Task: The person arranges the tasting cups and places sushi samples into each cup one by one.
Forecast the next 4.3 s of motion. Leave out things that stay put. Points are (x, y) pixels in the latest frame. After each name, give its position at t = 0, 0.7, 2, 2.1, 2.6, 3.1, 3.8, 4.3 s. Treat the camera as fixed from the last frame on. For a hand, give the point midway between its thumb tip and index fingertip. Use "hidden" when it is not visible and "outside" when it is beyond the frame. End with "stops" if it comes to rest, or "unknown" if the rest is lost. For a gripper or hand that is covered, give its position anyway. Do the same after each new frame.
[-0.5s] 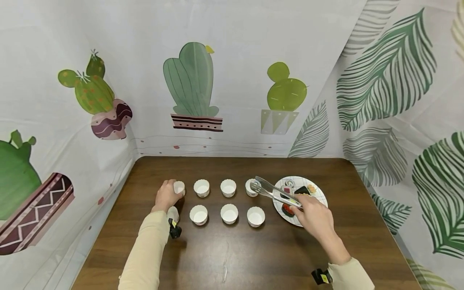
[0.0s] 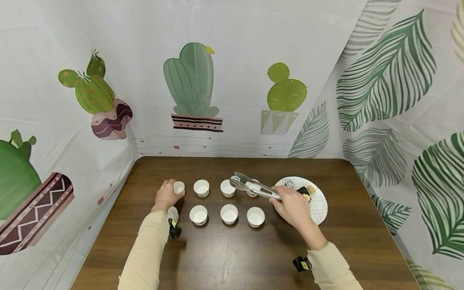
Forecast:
metal tongs: (256, 187) (231, 181) (197, 184) (196, 184) (194, 184) (192, 184) (196, 184) (199, 183)
white sushi roll: (236, 179) (211, 175) (180, 183) (180, 183) (178, 184) (178, 184) (178, 190) (178, 190)
right hand: (273, 195) (247, 186) (215, 186) (214, 186) (211, 186) (209, 186) (212, 185) (215, 185)

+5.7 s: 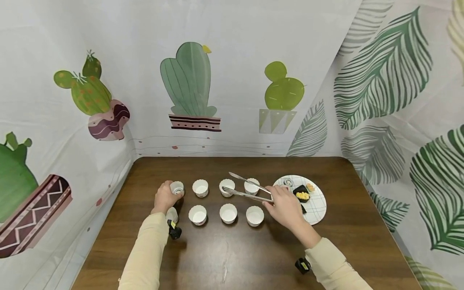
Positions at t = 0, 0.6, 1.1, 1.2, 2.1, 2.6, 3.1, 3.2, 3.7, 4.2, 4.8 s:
metal tongs: (250, 189) (276, 199) (296, 208) (299, 211) (310, 221) stops
left hand: (177, 188) (177, 188) (177, 189) (177, 189) (177, 188) (177, 188) (176, 187) (177, 185) (184, 178) (197, 177) (204, 183)
right hand: (267, 196) (294, 207) (314, 218) (318, 220) (329, 233) stops

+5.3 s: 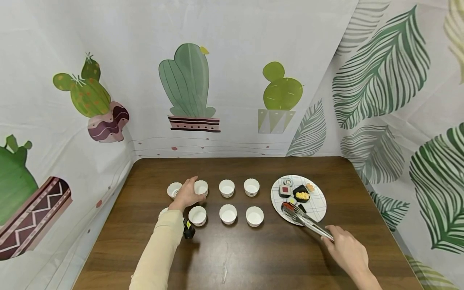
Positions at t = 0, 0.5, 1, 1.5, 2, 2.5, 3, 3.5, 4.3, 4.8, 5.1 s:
metal tongs: (308, 222) (308, 221) (308, 221) (309, 220) (309, 214) (303, 207) (292, 199) (278, 191) (258, 183) (244, 181) (236, 182)
red roe sushi: (288, 208) (288, 208) (288, 208) (289, 206) (288, 199) (282, 194) (272, 187) (258, 179) (240, 174) (226, 173) (218, 176)
right hand: (327, 234) (327, 235) (327, 235) (329, 233) (328, 226) (322, 219) (310, 210) (296, 200) (276, 191) (262, 187) (253, 187)

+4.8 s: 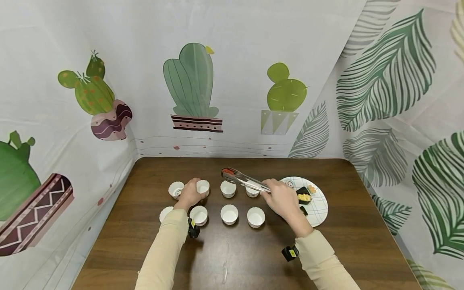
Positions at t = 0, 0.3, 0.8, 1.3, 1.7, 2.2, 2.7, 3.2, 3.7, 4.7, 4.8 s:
metal tongs: (246, 181) (238, 182) (225, 185) (220, 185) (218, 186) (217, 187) (218, 186) (220, 186) (223, 185) (250, 190) (253, 190)
red roe sushi: (228, 173) (220, 176) (208, 180) (204, 182) (202, 184) (201, 185) (201, 189) stops
right hand: (264, 188) (256, 188) (243, 190) (239, 189) (237, 191) (234, 191) (236, 191) (237, 190) (242, 190) (267, 196) (270, 198)

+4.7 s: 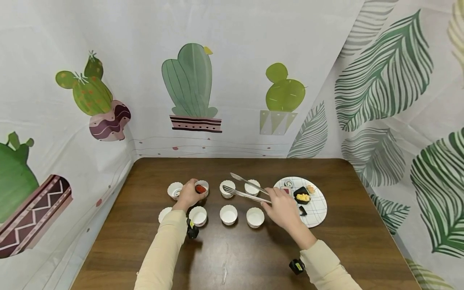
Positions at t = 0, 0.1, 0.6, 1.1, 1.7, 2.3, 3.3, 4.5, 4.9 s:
metal tongs: (249, 190) (252, 190) (269, 197) (290, 206) (311, 219) (321, 225) stops
right hand: (266, 197) (270, 198) (286, 205) (309, 216) (330, 232) (340, 239) (339, 241) (340, 239) (341, 237)

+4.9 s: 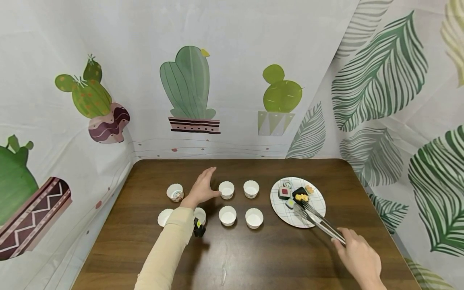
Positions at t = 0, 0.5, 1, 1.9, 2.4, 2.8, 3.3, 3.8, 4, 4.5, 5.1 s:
metal tongs: (320, 222) (316, 221) (313, 219) (310, 216) (300, 207) (291, 201) (278, 192) (264, 190) (259, 189) (250, 189) (244, 190)
black seaweed-wrapped sushi: (300, 205) (297, 204) (294, 202) (290, 199) (281, 193) (272, 188) (260, 181) (247, 180) (243, 180) (233, 182) (228, 185)
left hand: (220, 180) (229, 184) (230, 187) stops
right hand: (339, 237) (335, 234) (332, 233) (327, 229) (318, 220) (308, 213) (295, 202) (282, 198) (277, 198) (267, 197) (261, 197)

